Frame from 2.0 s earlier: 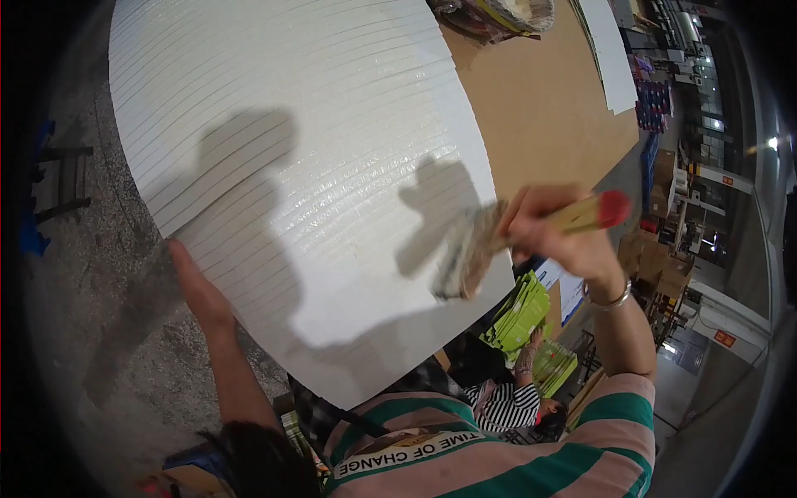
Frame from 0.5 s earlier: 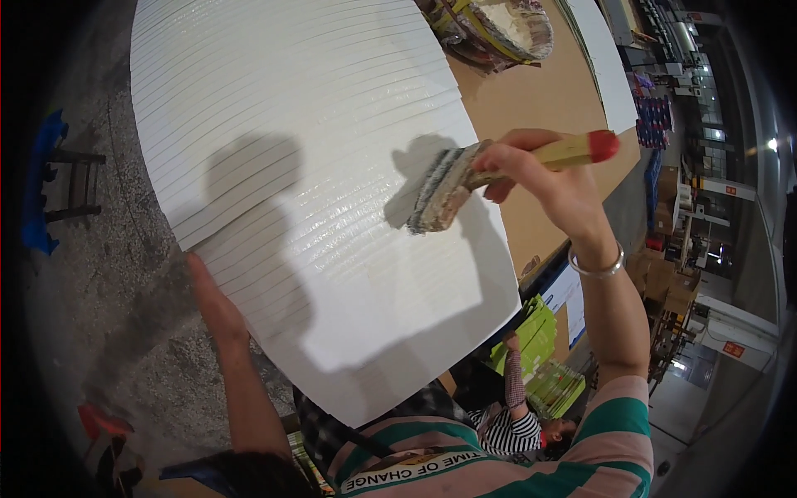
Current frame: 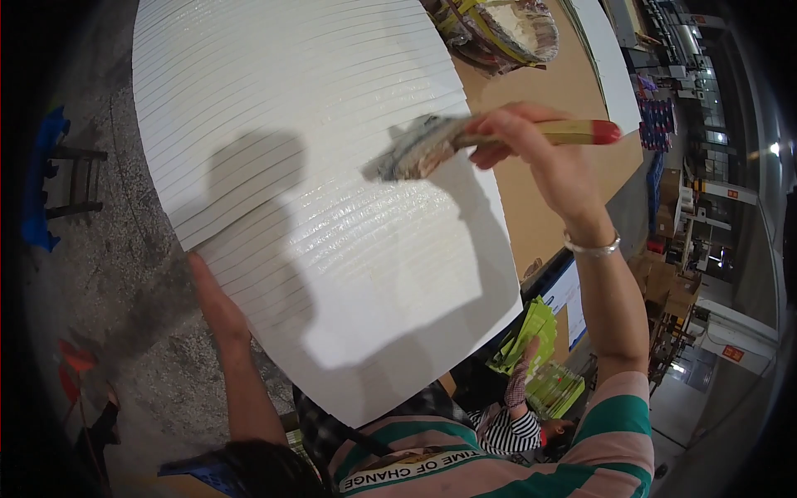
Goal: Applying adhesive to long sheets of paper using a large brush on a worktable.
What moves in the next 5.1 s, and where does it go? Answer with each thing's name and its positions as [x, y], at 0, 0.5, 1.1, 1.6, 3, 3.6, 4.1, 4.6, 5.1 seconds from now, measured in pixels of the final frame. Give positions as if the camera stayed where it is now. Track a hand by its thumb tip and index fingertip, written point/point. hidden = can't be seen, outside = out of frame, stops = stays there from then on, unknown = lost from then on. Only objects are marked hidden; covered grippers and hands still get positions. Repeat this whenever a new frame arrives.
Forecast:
wide brush with red-tipped wooden handle: [479, 134] [499, 258] [432, 239] [384, 315] [319, 105] [283, 280] [268, 263] [301, 320] [353, 331]
left hand: [190, 260]/[205, 240] [186, 259]/[207, 238] [204, 249]/[236, 232] [220, 260]/[252, 242] [234, 271]/[264, 254] [231, 261]/[267, 243] [226, 257]/[267, 239] [229, 253]/[266, 236] [236, 275]/[272, 249]
right hand: [499, 120]/[484, 142] [497, 251]/[496, 260] [442, 245]/[444, 242] [361, 312]/[401, 309] [280, 58]/[326, 94] [266, 284]/[299, 281] [249, 260]/[286, 266] [284, 311]/[311, 310] [395, 363]/[358, 336]

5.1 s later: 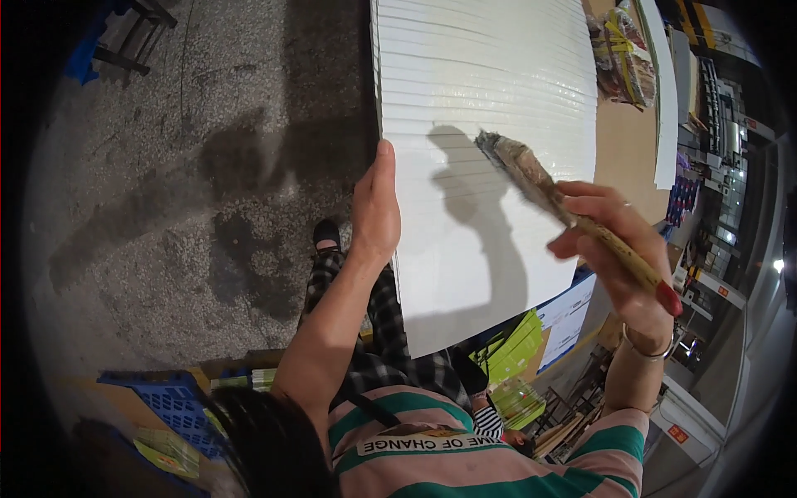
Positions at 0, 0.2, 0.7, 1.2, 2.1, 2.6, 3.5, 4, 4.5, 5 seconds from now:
wide brush with red-tipped wooden handle: [558, 207] [556, 180] [517, 220] [515, 287] [641, 213] [646, 65] [660, 74] [656, 76] [680, 165] [579, 265]
left hand: [380, 141]/[401, 144] [379, 151]/[399, 150] [377, 145]/[390, 144] [378, 143]/[393, 144] [343, 162]/[366, 155] [310, 178]/[318, 167] [326, 176]/[333, 182] [323, 170]/[327, 178] [327, 190]/[348, 193] [398, 263]/[430, 258]
right hand: [582, 241]/[569, 208] [558, 198]/[557, 184] [512, 227]/[519, 225] [511, 291]/[513, 290] [683, 201]/[651, 199] [669, 52]/[660, 71] [680, 66]/[669, 78] [678, 77]/[665, 80] [714, 186]/[697, 169] [631, 258]/[606, 258]

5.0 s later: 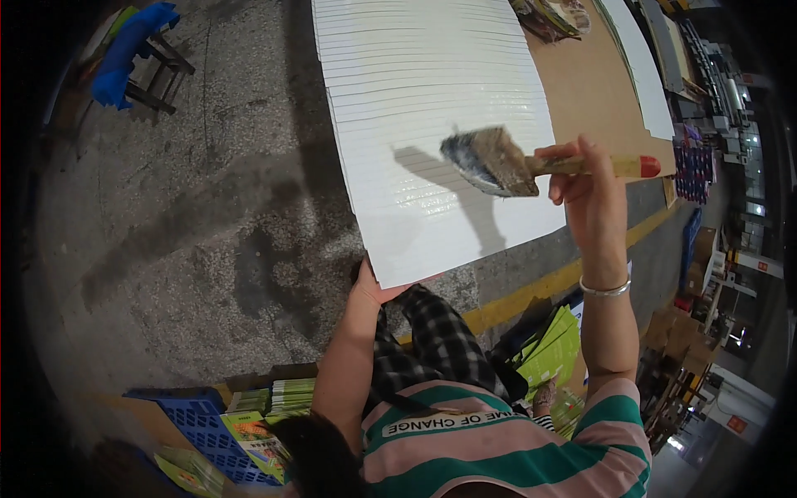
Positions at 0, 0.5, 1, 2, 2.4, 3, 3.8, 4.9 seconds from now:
wide brush with red-tipped wooden handle: [533, 166] [518, 254] [526, 281] [523, 199] [480, 114] [457, 158] [486, 172] [467, 256]
left hand: [383, 234]/[416, 229] [385, 233]/[415, 222] [376, 232]/[416, 220] [367, 241]/[400, 226] [369, 235]/[408, 218] [373, 232]/[411, 217] [358, 230]/[406, 214] [354, 225]/[406, 208]
right hand: [587, 140]/[561, 151] [529, 254]/[524, 255] [531, 269]/[528, 270] [536, 186]/[533, 195] [487, 124]/[494, 139] [458, 152]/[472, 163] [504, 182]/[492, 154] [463, 251]/[465, 245]

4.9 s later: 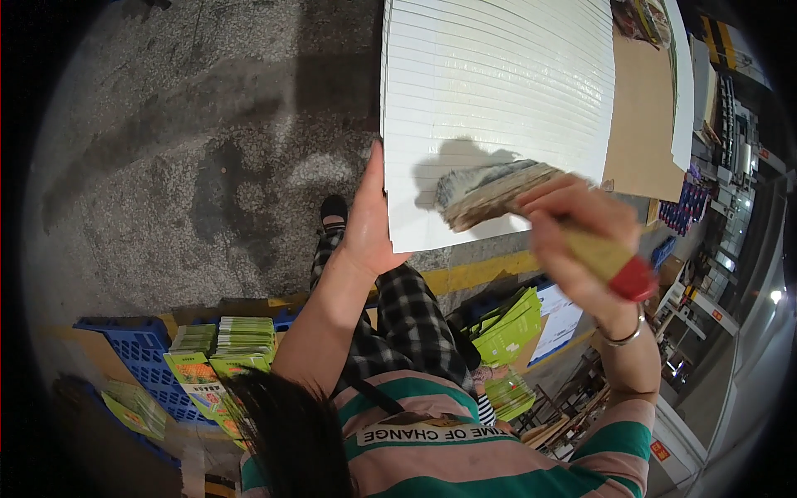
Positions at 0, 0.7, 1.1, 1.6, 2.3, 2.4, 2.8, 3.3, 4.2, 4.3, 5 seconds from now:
wide brush with red-tipped wooden handle: [538, 214] [522, 242] [550, 227] [563, 192] [541, 223] [514, 259] [522, 280] [534, 250] [565, 272] [562, 232] [693, 130]
left hand: [377, 139]/[444, 136] [376, 137]/[445, 132] [373, 136]/[438, 130] [379, 132]/[444, 131] [381, 131]/[450, 131] [380, 131]/[448, 131] [373, 134]/[438, 128] [380, 131]/[445, 130] [375, 136]/[429, 127] [378, 142]/[430, 130] [305, 182]/[361, 192]
right hand: [536, 207]/[538, 200] [523, 228]/[530, 227] [548, 232]/[550, 230] [563, 191]/[564, 200] [543, 229]/[547, 226] [507, 265]/[511, 261] [520, 281]/[522, 274] [525, 271]/[528, 265] [568, 276]/[565, 272] [571, 243]/[573, 246] [739, 148]/[709, 129]

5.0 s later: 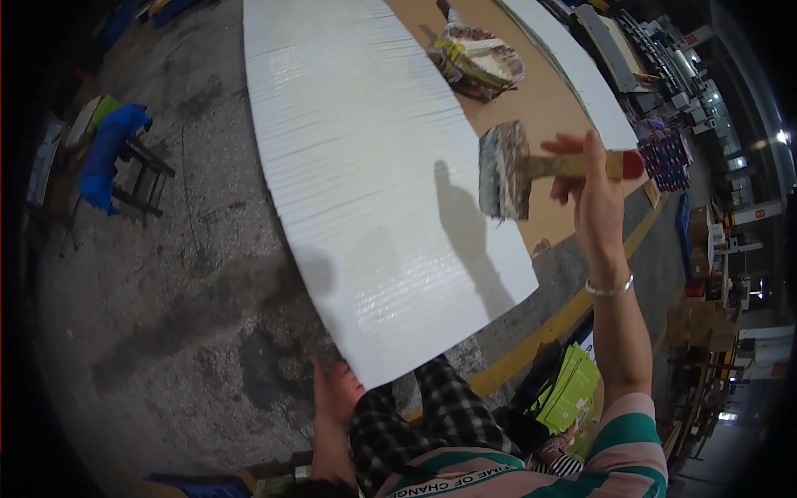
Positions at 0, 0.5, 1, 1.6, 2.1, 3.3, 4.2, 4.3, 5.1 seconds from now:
wide brush with red-tipped wooden handle: [542, 167] [514, 51] [507, 49] [517, 30] [531, 56] [498, 325] [474, 363] [464, 392] [443, 354]
right hand: [592, 134]/[560, 146] [518, 22]/[520, 38] [513, 27]/[509, 45] [535, 9]/[527, 23] [553, 47]/[541, 50] [509, 336]/[513, 331] [479, 373]/[484, 369] [467, 401]/[469, 396] [450, 359]/[460, 358]

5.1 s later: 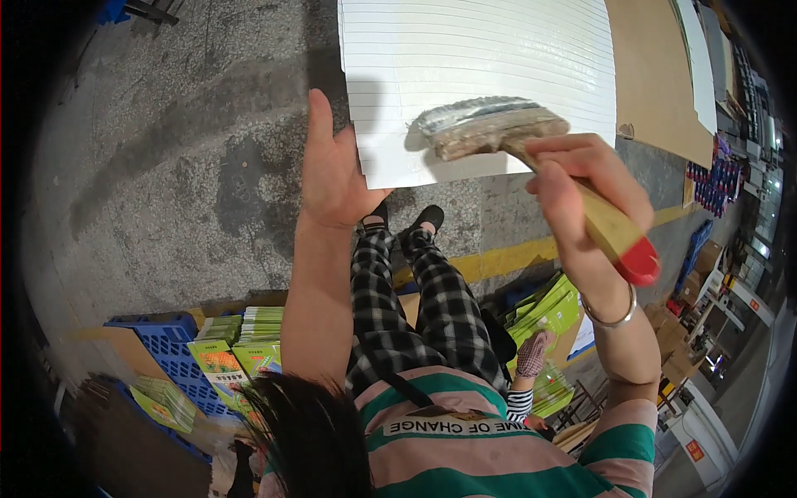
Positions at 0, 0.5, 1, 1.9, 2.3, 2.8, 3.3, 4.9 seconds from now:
wide brush with red-tipped wooden handle: [529, 159] [511, 236] [535, 102] [533, 104] [527, 22] [593, 186] [628, 95] [622, 162]
right hand: [540, 170]/[551, 177] [519, 231]/[531, 233] [537, 108]/[548, 123] [536, 97]/[562, 118] [526, 36]/[547, 47] [608, 191]/[614, 197] [641, 110]/[640, 110] [635, 157]/[631, 163]

